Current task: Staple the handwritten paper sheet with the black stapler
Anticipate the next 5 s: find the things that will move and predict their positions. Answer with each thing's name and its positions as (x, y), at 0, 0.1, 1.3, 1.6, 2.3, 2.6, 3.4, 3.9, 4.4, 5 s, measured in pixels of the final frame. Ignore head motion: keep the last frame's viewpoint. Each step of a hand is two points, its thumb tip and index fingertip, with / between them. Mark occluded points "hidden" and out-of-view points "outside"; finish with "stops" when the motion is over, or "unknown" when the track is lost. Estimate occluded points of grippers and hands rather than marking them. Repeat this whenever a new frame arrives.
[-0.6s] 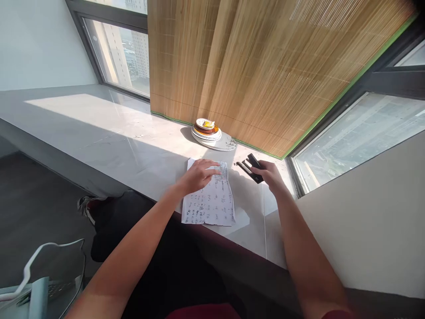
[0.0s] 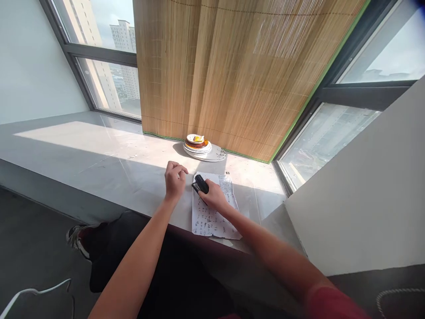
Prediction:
black stapler: (201, 184) (213, 187) (218, 187) (185, 186) (186, 189) (189, 189) (203, 187) (201, 187) (205, 188) (205, 189)
handwritten paper sheet: (214, 208) (224, 213) (228, 211) (195, 208) (198, 208) (202, 208) (203, 202) stops
left hand: (180, 172)/(188, 174) (181, 173)/(189, 174) (168, 167)/(169, 166) (162, 167)/(163, 170) (156, 167)/(155, 170) (181, 179)/(184, 176) (184, 182)/(189, 181) (184, 181)/(191, 181) (182, 170)/(187, 169) (168, 160)/(183, 159)
right hand: (200, 192)/(204, 191) (211, 189)/(215, 190) (218, 176)/(221, 169) (184, 174)/(186, 166) (187, 177)/(190, 166) (196, 172)/(193, 169) (207, 192)/(203, 187) (206, 191)/(201, 184) (222, 180)/(219, 187) (222, 183)/(222, 191)

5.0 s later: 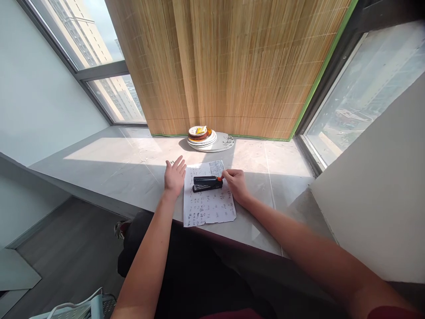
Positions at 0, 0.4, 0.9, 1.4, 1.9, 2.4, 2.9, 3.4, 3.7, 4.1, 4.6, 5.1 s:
black stapler: (207, 183) (206, 184) (206, 184) (209, 174) (208, 180) (208, 181) (206, 186) (200, 187) stops
left hand: (167, 159)/(183, 156) (171, 165)/(182, 163) (174, 169)/(180, 164) (175, 164)/(182, 159) (189, 171)/(196, 167) (185, 172)/(189, 164) (190, 167)/(190, 163) (197, 176)/(201, 165) (198, 178)/(201, 167) (198, 177)/(196, 169) (198, 178)/(197, 169) (199, 181)/(198, 172)
right hand: (225, 175)/(226, 183) (225, 176)/(234, 180) (216, 172)/(213, 173) (218, 178)/(213, 178) (216, 185)/(206, 189) (210, 182)/(212, 177) (209, 187)/(213, 183) (203, 193)/(195, 186) (203, 193)/(192, 183) (206, 188)/(193, 180) (206, 190)/(191, 181) (205, 190)/(192, 184)

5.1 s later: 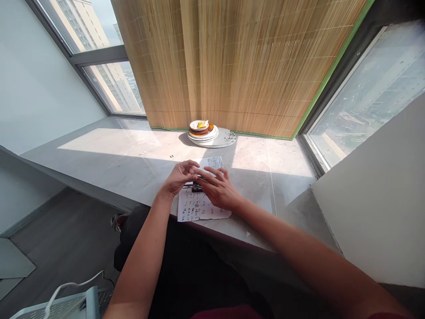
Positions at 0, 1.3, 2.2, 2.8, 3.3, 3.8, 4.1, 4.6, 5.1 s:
black stapler: (199, 185) (199, 185) (199, 185) (205, 183) (214, 176) (213, 179) (215, 179) stops
left hand: (200, 176)/(199, 168) (168, 151)/(170, 153) (170, 163)/(174, 160) (183, 157)/(185, 162) (192, 161)/(193, 165) (197, 169)/(196, 167) (200, 176)/(199, 172) (203, 178)/(203, 176) (207, 180)/(205, 178)
right hand: (205, 187)/(192, 179) (242, 165)/(233, 155) (240, 169)/(233, 163) (206, 189)/(202, 177) (212, 180)/(211, 173) stops

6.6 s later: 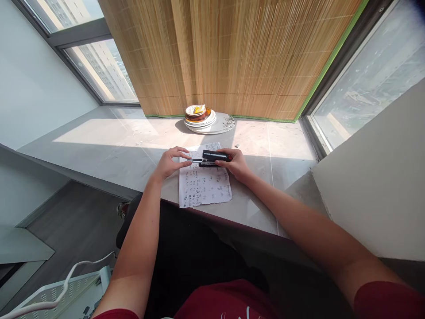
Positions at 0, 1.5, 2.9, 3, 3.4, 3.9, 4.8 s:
black stapler: (216, 158) (232, 149) (230, 159) (231, 159) (232, 159) (228, 161) (217, 161)
left hand: (194, 163)/(192, 159) (203, 166)/(206, 161) (208, 181)/(217, 172) (208, 181)/(218, 173) (206, 183)/(219, 175) (208, 183)/(222, 173) (217, 185)/(223, 173)
right hand: (214, 162)/(214, 154) (227, 151)/(230, 146) (231, 163)/(223, 156) (232, 163)/(225, 157) (234, 162)/(228, 155) (227, 163)/(221, 157) (218, 161)/(207, 156)

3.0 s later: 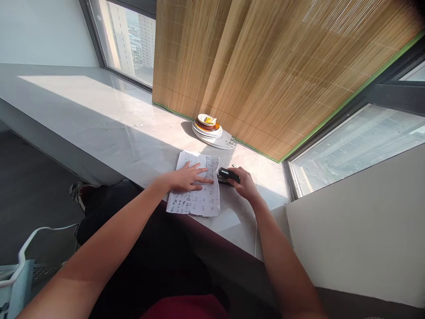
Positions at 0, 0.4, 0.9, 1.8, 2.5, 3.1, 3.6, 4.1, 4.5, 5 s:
black stapler: (229, 175) (230, 176) (227, 175) (217, 172) (215, 173) (225, 173) (195, 166) (224, 180) (223, 186) (173, 171)
handwritten paper sheet: (195, 185) (194, 185) (192, 186) (197, 188) (197, 188) (197, 186) (193, 190) (224, 205) (226, 206) (174, 188)
left hand: (202, 188)/(213, 183) (200, 190)/(214, 186) (201, 190)/(217, 185) (210, 195)/(217, 185) (210, 194)/(217, 186) (211, 195)/(217, 186) (160, 127)/(172, 136) (152, 126)/(156, 146) (141, 135)/(149, 159) (133, 140)/(144, 159)
right hand: (229, 179)/(224, 171) (231, 178)/(226, 171) (226, 177)/(221, 170) (217, 173)/(209, 165) (217, 174)/(207, 167) (228, 177)/(220, 167) (196, 169)/(197, 160) (220, 182)/(224, 174) (217, 170)/(218, 161) (168, 154)/(167, 144)

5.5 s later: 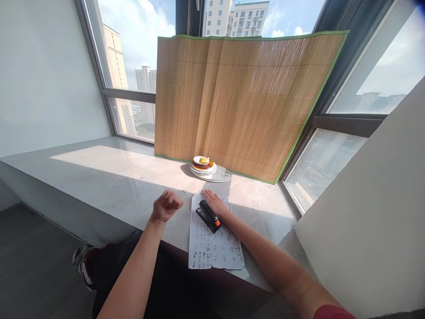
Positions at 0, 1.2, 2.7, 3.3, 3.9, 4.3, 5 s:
black stapler: (209, 216) (209, 214) (210, 210) (209, 212) (215, 209) (217, 205) (212, 211)
left hand: (169, 191)/(164, 205) (201, 199)/(201, 203) (188, 188)/(194, 193) (192, 189)/(197, 197) (197, 199)/(201, 199) (188, 191)/(191, 191) (208, 220)/(203, 221)
right hand: (206, 203)/(202, 193) (211, 221)/(210, 216) (224, 208)/(233, 214) (212, 217)/(213, 210) (222, 215)/(212, 216) (223, 209)/(222, 206) (210, 224)/(202, 220)

